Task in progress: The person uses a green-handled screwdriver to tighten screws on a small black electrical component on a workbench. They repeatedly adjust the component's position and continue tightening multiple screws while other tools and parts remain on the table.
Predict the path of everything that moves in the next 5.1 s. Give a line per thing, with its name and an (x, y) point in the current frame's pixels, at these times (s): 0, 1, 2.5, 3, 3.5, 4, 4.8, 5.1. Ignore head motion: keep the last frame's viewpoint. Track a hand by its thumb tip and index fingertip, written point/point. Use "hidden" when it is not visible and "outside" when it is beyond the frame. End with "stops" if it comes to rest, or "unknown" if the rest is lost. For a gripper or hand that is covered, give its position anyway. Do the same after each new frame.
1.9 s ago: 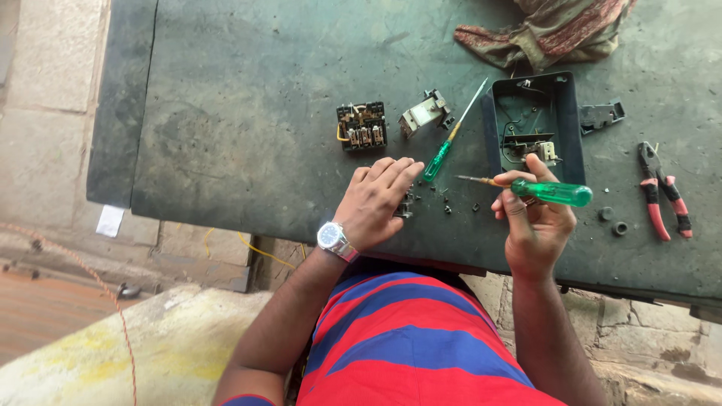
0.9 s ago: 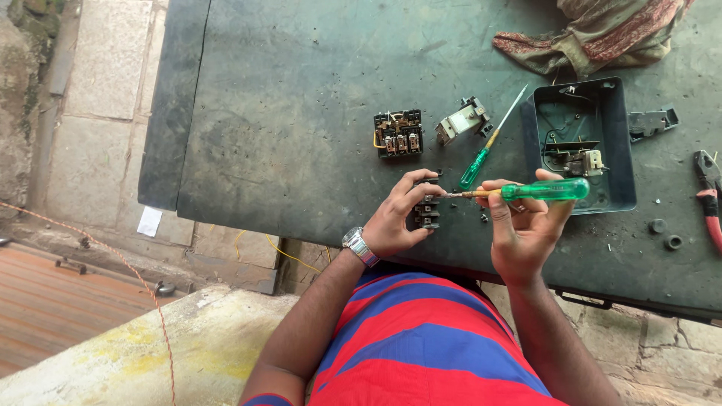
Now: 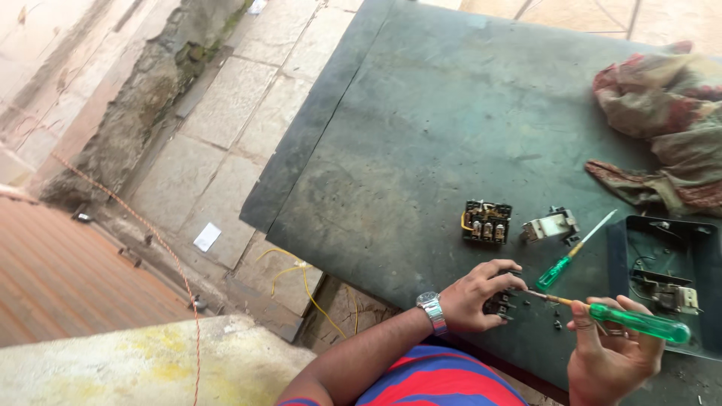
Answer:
large green-handled screwdriver: (604, 312) (613, 333) (605, 320) (608, 320) (609, 326) (608, 326) (613, 324) (613, 332)
black ribbed terminal block: (499, 301) (517, 305) (514, 298) stops
left hand: (505, 323)/(524, 288) (510, 331)/(542, 292) (508, 320)/(537, 274) (504, 318)/(536, 281) stops
right hand: (577, 304)/(614, 305) (593, 330)/(628, 302) (569, 306)/(596, 290) (576, 309)/(607, 294) (576, 315)/(608, 294) (581, 317)/(613, 298) (594, 324)/(641, 304) (583, 313)/(622, 296)

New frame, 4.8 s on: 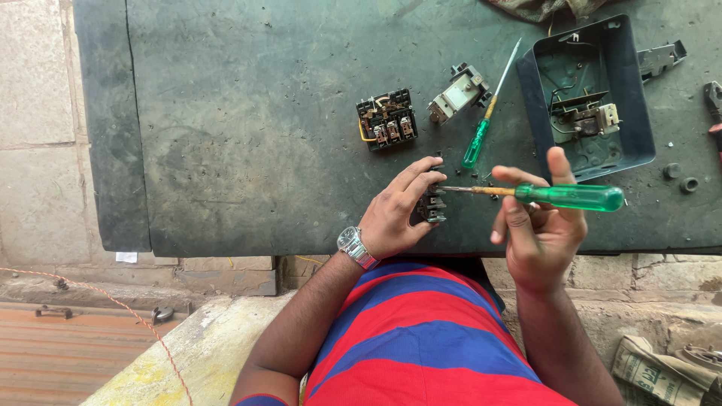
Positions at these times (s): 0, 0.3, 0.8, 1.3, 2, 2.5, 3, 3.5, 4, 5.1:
large green-handled screwdriver: (530, 194) (533, 199) (469, 174) (474, 171) (479, 166) (540, 183) (521, 173) (519, 176) stops
left hand: (434, 225)/(444, 179) (433, 224)/(444, 176) (440, 228)/(447, 160) (440, 225)/(450, 158) (436, 226)/(439, 152) (428, 227)/(435, 166) (427, 226)/(439, 169) (427, 227)/(439, 170) (427, 226)/(441, 171) (431, 224)/(435, 164)
right hand: (512, 202)/(553, 158) (500, 190)/(533, 155) (449, 190)/(461, 185) (448, 191)/(462, 179) (455, 181)/(469, 169) (532, 187)/(534, 163) (503, 177)/(522, 155) (502, 178)/(520, 159) (486, 170)/(531, 139) (492, 178)/(525, 147)

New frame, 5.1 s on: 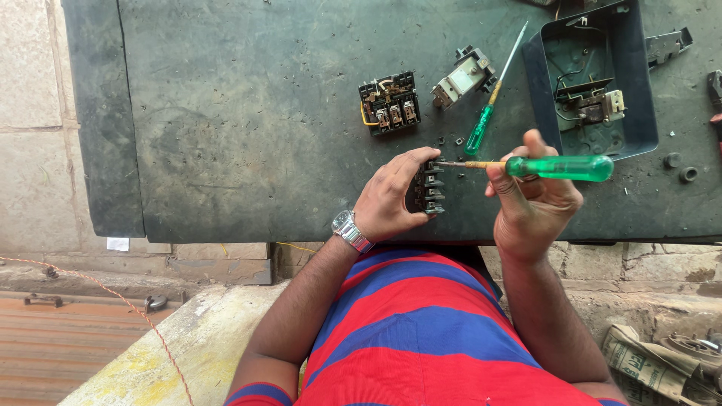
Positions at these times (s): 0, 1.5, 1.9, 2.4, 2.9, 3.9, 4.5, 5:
large green-handled screwdriver: (522, 167) (529, 155) (529, 153) (526, 158) (525, 160) (524, 157) (608, 178) (616, 185)
left hand: (431, 213)/(437, 152) (431, 212)/(436, 153) (429, 214)/(436, 152) (430, 214)/(437, 152) (429, 214)/(435, 152) (428, 215)/(436, 154) (429, 209)/(452, 146) (424, 208)/(430, 138)
right hand: (495, 166)/(529, 134) (499, 162)/(527, 128) (508, 164)/(538, 125) (506, 165)/(558, 120) (505, 164)/(547, 128) (505, 162)/(533, 131) (583, 173)/(617, 157) (593, 188)/(626, 164)

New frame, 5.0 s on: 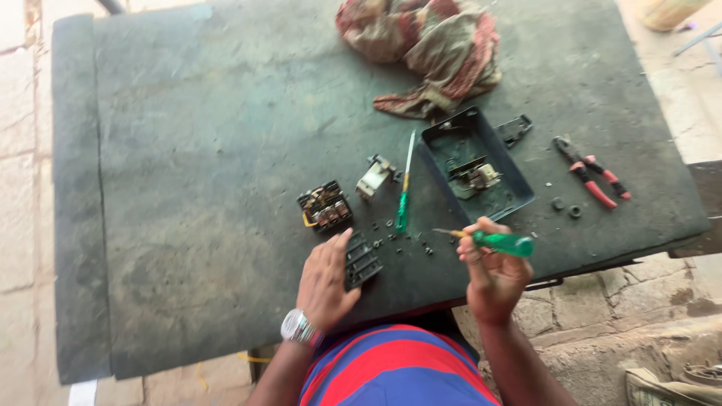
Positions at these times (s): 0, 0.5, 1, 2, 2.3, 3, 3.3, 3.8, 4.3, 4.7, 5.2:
large green-handled screwdriver: (483, 238) (434, 248) (408, 247) (410, 304) (405, 299) (366, 283) (367, 287) (350, 299) (356, 296) (354, 297) (364, 298)
black ribbed terminal block: (360, 261) (347, 268) (302, 281) (360, 270) (360, 268) (358, 261) (362, 262) (361, 262) (363, 259) stops
left hand: (358, 288)/(346, 229) (351, 294)/(328, 243) (306, 307)/(281, 261) (365, 296)/(346, 253) (363, 295)/(346, 252) (364, 288)/(346, 244) (365, 288)/(349, 249) (365, 287)/(348, 249) (365, 288)/(348, 247) (365, 284)/(350, 246) (369, 284)/(352, 245)
right hand: (469, 243)/(483, 221) (424, 256)/(429, 239) (402, 247)/(407, 238) (409, 306)/(458, 287) (402, 298)/(448, 286) (397, 270)/(387, 283) (394, 280)/(392, 286) (374, 299)/(375, 281) (362, 312)/(365, 284) (370, 318)/(361, 294) (371, 318)/(365, 294)

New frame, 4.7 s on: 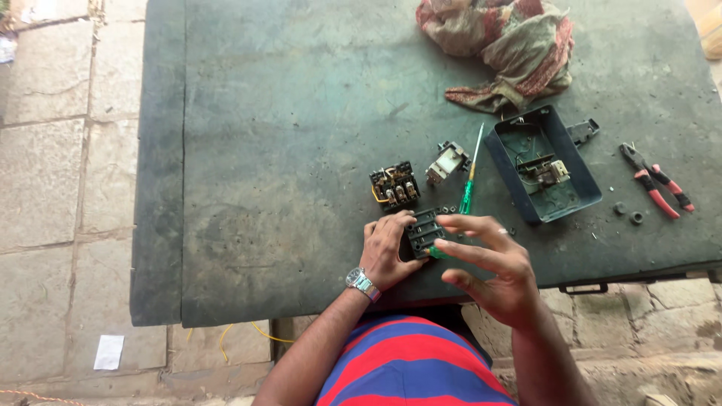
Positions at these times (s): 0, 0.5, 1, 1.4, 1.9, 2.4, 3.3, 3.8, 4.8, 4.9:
large green-handled screwdriver: (435, 251) (446, 252) (458, 249) (460, 254) (451, 250) (450, 243) (456, 241) (465, 246) stops
right hand: (449, 274)/(445, 247) (452, 272)/(448, 248) (457, 254)/(455, 234) (461, 261)/(463, 240) (466, 267)/(461, 245) (465, 260)/(463, 237) (480, 242)/(486, 225) (465, 250)/(491, 232) (464, 244)/(489, 225) (469, 248)/(496, 228)

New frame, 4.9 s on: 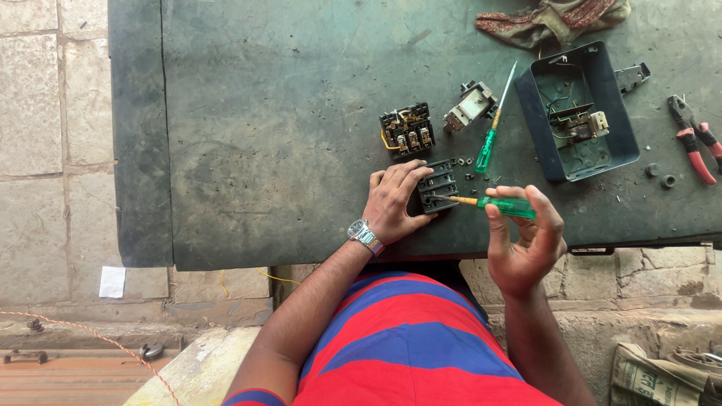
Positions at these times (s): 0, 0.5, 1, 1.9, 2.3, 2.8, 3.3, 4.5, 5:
large green-handled screwdriver: (485, 203) (498, 199) (494, 202) (465, 198) (463, 198) (461, 190) (467, 195) stops
right hand: (491, 208)/(528, 189) (509, 202)/(554, 183) (519, 209)/(543, 188) (494, 197)/(493, 183) (509, 187)/(486, 199) (477, 186)/(484, 161) (483, 200)/(490, 177) (500, 199)/(495, 178) (495, 204)/(500, 176)

